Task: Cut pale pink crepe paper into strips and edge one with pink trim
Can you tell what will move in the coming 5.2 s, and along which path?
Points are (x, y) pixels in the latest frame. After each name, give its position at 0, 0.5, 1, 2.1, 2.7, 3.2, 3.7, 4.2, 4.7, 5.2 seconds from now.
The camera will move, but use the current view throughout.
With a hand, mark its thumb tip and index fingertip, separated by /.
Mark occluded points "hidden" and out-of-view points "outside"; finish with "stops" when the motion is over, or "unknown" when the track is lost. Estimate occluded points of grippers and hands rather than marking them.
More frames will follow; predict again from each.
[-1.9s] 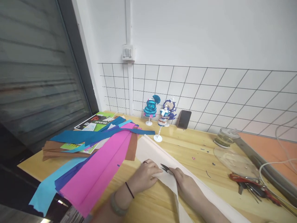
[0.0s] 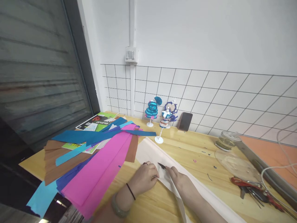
yellow-handled thread snips: (163, 167) (163, 167) (163, 166) (182, 177) (174, 173) (171, 170) (171, 171) (168, 167) stops
folded pale pink crepe paper sheet: (195, 181) (195, 182) (196, 182) (199, 180) (202, 182) (202, 183) (202, 183) (200, 183) (199, 182) (198, 181)
pale pink crepe paper strip: (178, 198) (176, 198) (176, 199) (192, 206) (192, 207) (186, 204) (185, 203) (183, 201) (181, 199) (180, 199)
left hand: (156, 178)/(159, 179) (155, 177)/(159, 180) (155, 178)/(160, 180) (161, 177)/(165, 180) (161, 177)/(165, 181) (161, 178)/(165, 181) (161, 178)/(164, 181) (161, 178)/(165, 181) (160, 178)/(164, 181) (155, 174)/(162, 169)
right hand: (179, 180)/(166, 168) (177, 179)/(165, 168) (176, 180)/(165, 169) (191, 187)/(184, 178) (190, 188)/(175, 173) (184, 184)/(172, 172) (184, 185)/(173, 173) (181, 180)/(170, 170) stops

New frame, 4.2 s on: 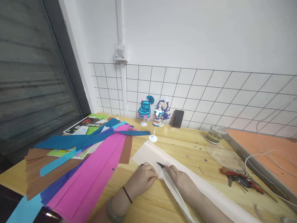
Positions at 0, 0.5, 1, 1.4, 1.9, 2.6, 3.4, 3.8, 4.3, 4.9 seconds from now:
yellow-handled thread snips: (162, 165) (161, 166) (161, 167) (158, 163) (156, 162) (154, 161) (153, 161) (154, 161) (150, 158) (149, 158)
folded pale pink crepe paper sheet: (193, 177) (191, 176) (190, 176) (190, 176) (188, 174) (186, 174) (186, 174) (186, 174) stops
pale pink crepe paper strip: (177, 197) (175, 196) (175, 195) (172, 194) (170, 193) (169, 193) (169, 194) (169, 192) (167, 191) (166, 192)
left hand: (155, 177)/(159, 180) (155, 177)/(159, 179) (150, 174)/(156, 168) (151, 174)/(155, 176) (151, 174)/(155, 176) (151, 174)/(155, 176) (151, 175)/(155, 175) (146, 171)/(149, 172) stops
right hand: (175, 177)/(164, 167) (175, 176)/(163, 168) (173, 177)/(163, 169) (169, 174)/(159, 165) (168, 173)/(158, 164) (162, 168)/(156, 162) (162, 170)/(154, 163) (163, 168)/(155, 162) (160, 166)/(151, 160) (160, 167)/(151, 159)

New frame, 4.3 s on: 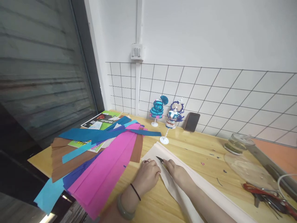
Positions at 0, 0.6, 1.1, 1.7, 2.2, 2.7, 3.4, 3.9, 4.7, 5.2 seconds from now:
yellow-handled thread snips: (161, 160) (160, 160) (160, 160) (161, 160) (157, 157) (157, 158) (157, 157) (153, 153) (152, 154) (193, 152)
folded pale pink crepe paper sheet: (200, 182) (199, 181) (199, 180) (198, 179) (197, 179) (197, 178) (194, 176) (191, 174) (191, 175) (199, 187)
pale pink crepe paper strip: (180, 197) (178, 198) (178, 197) (178, 196) (174, 195) (174, 195) (172, 192) (168, 189) (167, 190) (181, 209)
left hand: (157, 173)/(161, 174) (158, 173)/(161, 174) (158, 172)/(161, 174) (157, 173)/(160, 175) (158, 173)/(160, 175) (158, 173)/(160, 176) (153, 170)/(158, 167) (151, 168)/(155, 169) (150, 167)/(155, 169) (149, 167)/(155, 167)
right hand: (171, 169)/(162, 162) (172, 171)/(163, 161) (172, 170)/(162, 161) (172, 170)/(163, 161) (168, 166)/(159, 158) (167, 167)/(158, 159) (166, 165)/(158, 158) (160, 160)/(154, 153) (157, 159)/(152, 154) (199, 158)/(194, 152)

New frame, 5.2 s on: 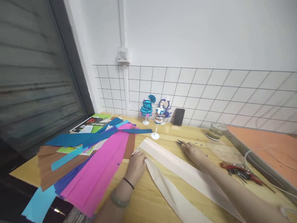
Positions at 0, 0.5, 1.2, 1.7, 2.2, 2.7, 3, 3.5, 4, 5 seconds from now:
yellow-handled thread snips: (181, 144) (202, 156) stops
folded pale pink crepe paper sheet: (187, 173) (190, 173) (190, 148) stops
pale pink crepe paper strip: (171, 193) (176, 201) (172, 194) (179, 208) (180, 181) (178, 176) (177, 174) (180, 175) (179, 175) (176, 172)
left hand: (142, 161)/(147, 161) (139, 158)/(145, 156) (138, 158)/(143, 155) (137, 157)/(141, 154) (134, 154)/(138, 150) (138, 153)/(137, 152) (153, 163)/(149, 155) (157, 163)/(152, 161) (150, 158)/(149, 156) (151, 159)/(154, 151)
right hand: (185, 148)/(181, 143) (199, 174)/(196, 175) (176, 178)/(171, 171) outside (216, 199)/(210, 189) (229, 193)/(226, 184) (232, 194)/(228, 183) (241, 195)/(234, 185) (231, 189)/(226, 181) (195, 173)/(201, 179)

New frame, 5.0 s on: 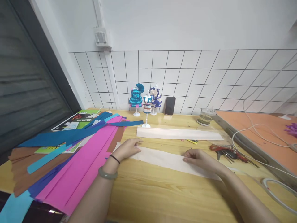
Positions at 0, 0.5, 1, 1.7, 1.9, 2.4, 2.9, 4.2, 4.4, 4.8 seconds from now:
bright pink crepe paper sheet: (84, 162) (84, 162) (84, 162) (84, 162) (84, 162) (84, 162) (84, 162) (29, 130) (21, 113) (13, 88)
left hand: (140, 150)/(143, 142) (137, 151)/(141, 143) (139, 147)/(141, 141) (148, 158)/(146, 154) (148, 158)/(146, 153) (148, 159)/(146, 153) (128, 140)/(129, 140) (74, 115)/(77, 117) (72, 103)/(75, 106) (67, 90)/(70, 93)
right hand: (184, 159)/(190, 164) (191, 155)/(186, 154) (183, 152)/(179, 150) (176, 157)/(172, 157) (175, 159)/(172, 160) (173, 160)/(170, 161) (173, 161)/(171, 160) (175, 158)/(173, 161) stops

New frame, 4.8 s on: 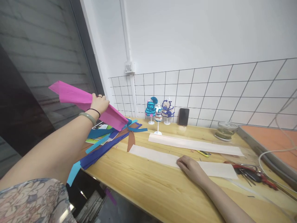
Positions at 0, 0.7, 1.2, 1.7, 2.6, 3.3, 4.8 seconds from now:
bright pink crepe paper sheet: (89, 103) (85, 107) (121, 121) (143, 152) (143, 162) (121, 169) (131, 138)
left hand: (107, 102)/(107, 104) (96, 105)/(96, 105) (106, 119)/(109, 120) (121, 134)/(123, 136) (130, 148)/(131, 150) (112, 162)/(115, 164) (119, 127)/(118, 123)
right hand: (179, 162)/(178, 166) (179, 162)/(178, 165) (184, 155)/(183, 158) (184, 156)/(182, 158) (180, 163)/(177, 159) (184, 157)/(182, 161) (182, 160)/(179, 162)

